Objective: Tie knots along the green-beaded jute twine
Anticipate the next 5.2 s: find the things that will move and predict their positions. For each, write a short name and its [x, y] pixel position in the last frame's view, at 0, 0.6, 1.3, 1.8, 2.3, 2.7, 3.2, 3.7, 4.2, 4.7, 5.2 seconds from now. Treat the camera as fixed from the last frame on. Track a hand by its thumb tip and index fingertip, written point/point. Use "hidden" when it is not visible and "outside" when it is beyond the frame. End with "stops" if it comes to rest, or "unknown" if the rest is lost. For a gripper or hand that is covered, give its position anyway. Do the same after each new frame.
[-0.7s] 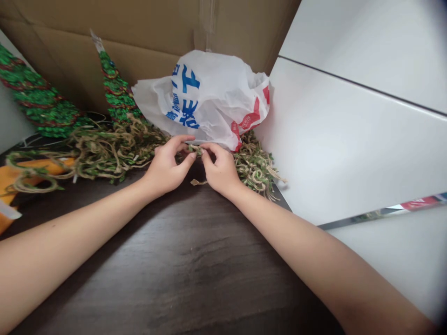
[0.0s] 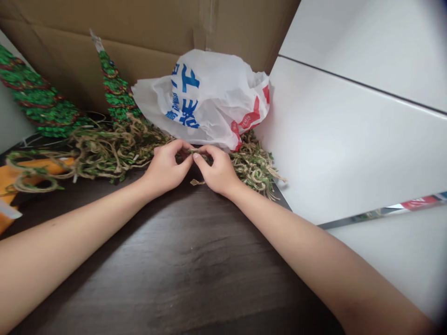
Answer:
left hand: [195, 155]/[194, 154] [195, 153]/[195, 152] [192, 153]/[196, 152] [192, 154]/[194, 148] [195, 154]/[199, 143] [194, 153]/[196, 150] [197, 157]/[199, 145] [192, 157]/[193, 155] stops

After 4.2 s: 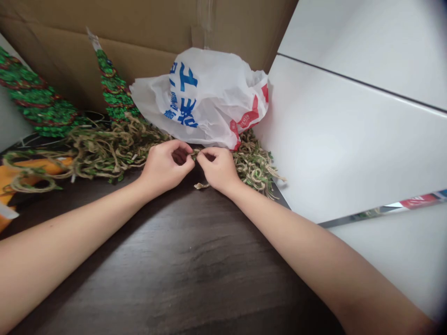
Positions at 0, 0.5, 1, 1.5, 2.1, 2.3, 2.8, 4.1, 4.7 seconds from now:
left hand: [193, 158]/[192, 156] [195, 155]/[194, 154] [192, 152]/[192, 152] [197, 158]/[190, 156] [179, 154]/[186, 145] [177, 150]/[178, 148] [190, 150]/[191, 155] [191, 152]/[194, 151] [194, 153]/[189, 146]
right hand: [196, 154]/[193, 163] [199, 153]/[196, 163] [200, 152]/[199, 161] [200, 150]/[199, 159] [197, 154]/[196, 163] [199, 151]/[197, 160] [198, 154]/[198, 163] [198, 148]/[196, 154] [194, 156]/[192, 151]

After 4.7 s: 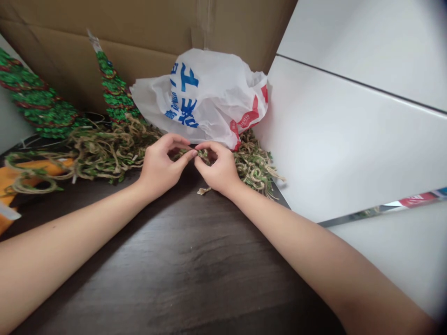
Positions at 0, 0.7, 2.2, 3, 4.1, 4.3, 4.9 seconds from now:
green-beaded jute twine: [198, 152] [196, 151] [193, 147] [189, 147] [188, 144] [194, 147] [193, 141]
left hand: [194, 153]/[189, 146] [190, 150]/[197, 150] [182, 147]/[183, 150] [180, 145]/[185, 145] [177, 141]/[183, 144] [189, 148]/[193, 147] [184, 147]/[189, 142]
right hand: [194, 156]/[192, 151] [192, 156]/[199, 156] [202, 147]/[197, 152] [194, 147]/[192, 155] [194, 149]/[195, 160] [195, 150]/[193, 160] [200, 147]/[196, 155]

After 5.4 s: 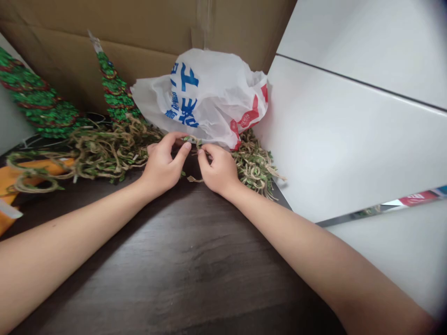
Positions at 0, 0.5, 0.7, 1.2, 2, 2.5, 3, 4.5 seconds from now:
left hand: [190, 144]/[191, 143] [191, 149]/[196, 155] [194, 153]/[196, 143] [195, 153]/[198, 150] [195, 152]/[192, 149] [196, 156]/[198, 154] [197, 154]/[197, 149] [195, 154]/[193, 153]

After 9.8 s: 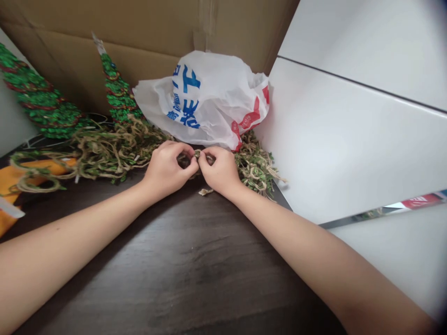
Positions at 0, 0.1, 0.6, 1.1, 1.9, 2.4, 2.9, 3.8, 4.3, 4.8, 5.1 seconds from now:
left hand: [194, 159]/[192, 159] [194, 159]/[192, 156] [191, 162]/[190, 162] [197, 155]/[188, 160] [194, 153]/[196, 157] [192, 151]/[192, 151] [190, 149]/[190, 149] [194, 155]/[196, 159] [192, 153]/[194, 154] [193, 155]/[198, 159] [191, 155]/[196, 157]

